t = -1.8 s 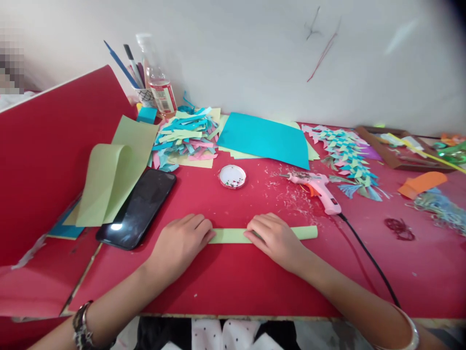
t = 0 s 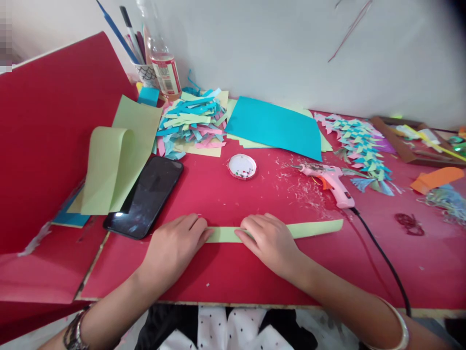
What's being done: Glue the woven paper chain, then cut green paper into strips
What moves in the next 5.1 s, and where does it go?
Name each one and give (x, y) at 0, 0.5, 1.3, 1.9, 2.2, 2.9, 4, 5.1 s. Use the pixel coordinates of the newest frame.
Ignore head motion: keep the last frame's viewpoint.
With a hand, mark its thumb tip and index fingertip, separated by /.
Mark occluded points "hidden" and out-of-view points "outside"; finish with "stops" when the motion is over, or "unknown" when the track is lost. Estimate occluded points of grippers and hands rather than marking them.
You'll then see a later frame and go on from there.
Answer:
left hand: (208, 229)/(199, 234) (204, 229)/(198, 225) (190, 227)/(197, 220) (244, 303)/(246, 244) (240, 315)/(243, 240) (234, 317)/(241, 243) (234, 307)/(238, 240) (235, 300)/(238, 240)
right hand: (238, 229)/(246, 236) (238, 227)/(247, 236) (239, 226)/(245, 233) (243, 228)/(244, 234) (241, 227)/(243, 233) (240, 224)/(245, 233) (239, 225)/(245, 232) (281, 230)/(289, 236)

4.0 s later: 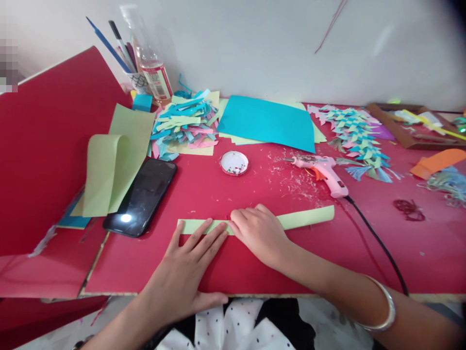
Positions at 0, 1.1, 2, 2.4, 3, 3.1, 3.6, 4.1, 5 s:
light green paper strip: (254, 226) (248, 228) (245, 226) (246, 226) (249, 227) stops
left hand: (227, 297)/(230, 234) (228, 291)/(230, 234) (269, 297)/(269, 237) (270, 294)/(269, 238) (237, 280)/(238, 230) (230, 278)/(232, 230) (224, 278)/(228, 230) (228, 283)/(230, 234) (203, 262)/(210, 228)
right hand: (232, 220)/(238, 227) (273, 223)/(282, 228) (286, 222)/(297, 229) (297, 220)/(306, 230) (307, 222)/(318, 234) (312, 222)/(322, 234) (321, 221)/(319, 210) (248, 277)/(245, 228) (310, 245)/(306, 224)

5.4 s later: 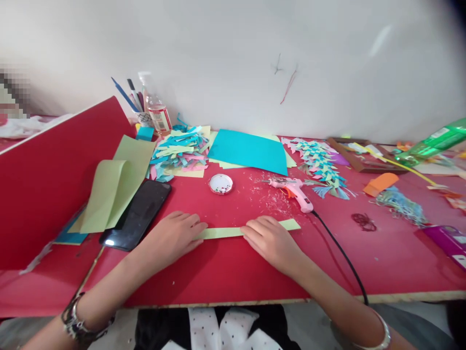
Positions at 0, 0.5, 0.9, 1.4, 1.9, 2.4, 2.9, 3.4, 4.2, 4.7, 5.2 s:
light green paper strip: (231, 232) (232, 228) (230, 233) (202, 226) (199, 224) (200, 229) (239, 217) (236, 233) (199, 233) (182, 232) (262, 210)
left hand: (199, 237)/(207, 228) (228, 225)/(218, 232) (227, 229)/(214, 242) (188, 223)/(173, 233) (215, 225)/(212, 231) (207, 216)/(198, 228) (167, 194)/(171, 190) (229, 231)/(218, 242) (188, 229)/(169, 242) (222, 230)/(211, 240) (159, 197)/(153, 206)
right hand: (248, 233)/(243, 233) (238, 222)/(236, 225) (248, 228)/(248, 234) (292, 217)/(292, 225) (229, 224)/(231, 233) (236, 220)/(245, 235) (262, 216)/(264, 227) (240, 227)/(240, 235) (284, 209)/(276, 210) (224, 231)/(238, 241) (291, 215)/(296, 228)

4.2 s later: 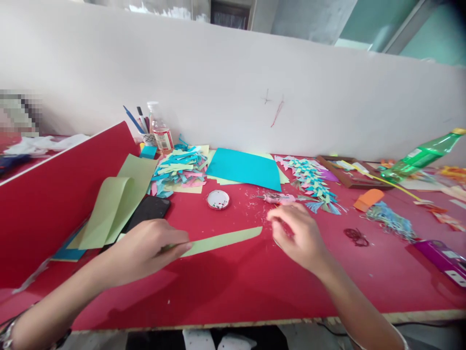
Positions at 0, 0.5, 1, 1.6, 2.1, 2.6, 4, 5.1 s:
light green paper strip: (197, 248) (181, 247) (256, 225) (233, 242) (219, 242) (221, 249) (231, 239) (251, 255)
left hand: (187, 244)/(168, 256) (218, 244)/(208, 254) (160, 213)/(154, 222) (228, 245)/(216, 254) (208, 239)/(188, 252) (213, 258)/(219, 246) (214, 235)/(215, 236) (212, 269)/(216, 265)
right hand: (275, 224)/(268, 225) (220, 245)/(234, 256) (283, 230)/(289, 243) (240, 238)/(241, 248) (281, 224)/(277, 228) (236, 259)/(230, 245) (246, 241)/(241, 241) (242, 268)/(236, 265)

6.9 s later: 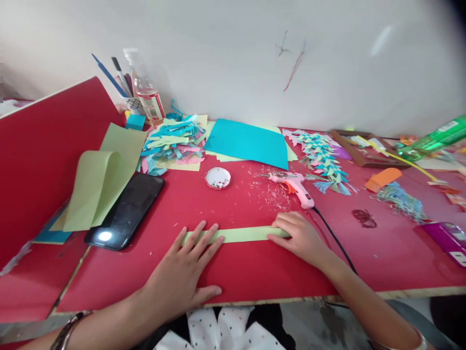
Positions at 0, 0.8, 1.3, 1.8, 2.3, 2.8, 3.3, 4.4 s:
light green paper strip: (241, 234) (207, 238) stops
left hand: (223, 287)/(224, 239) (226, 240)/(219, 240) (216, 235)/(211, 236) (233, 277)/(248, 241) (235, 277)/(248, 240) unknown
right hand: (267, 234)/(275, 234) (245, 238)/(253, 239) (250, 229)/(259, 238) (250, 229)/(257, 236) (251, 228)/(257, 235) (263, 231)/(270, 238) (268, 228)/(273, 236) (238, 238)/(243, 241)

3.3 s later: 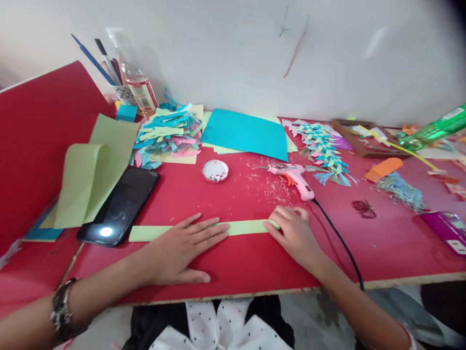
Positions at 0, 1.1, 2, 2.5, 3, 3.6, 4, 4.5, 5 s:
left hand: (211, 282)/(231, 234) (222, 232)/(216, 231) (204, 229)/(208, 226) (193, 230)/(207, 221) (224, 278)/(236, 234) (176, 281)/(188, 234) (156, 281)/(165, 235) (144, 278)/(154, 235) (129, 271)/(143, 236)
right hand: (266, 221)/(272, 229) (236, 231)/(241, 234) (239, 224)/(246, 231) stops

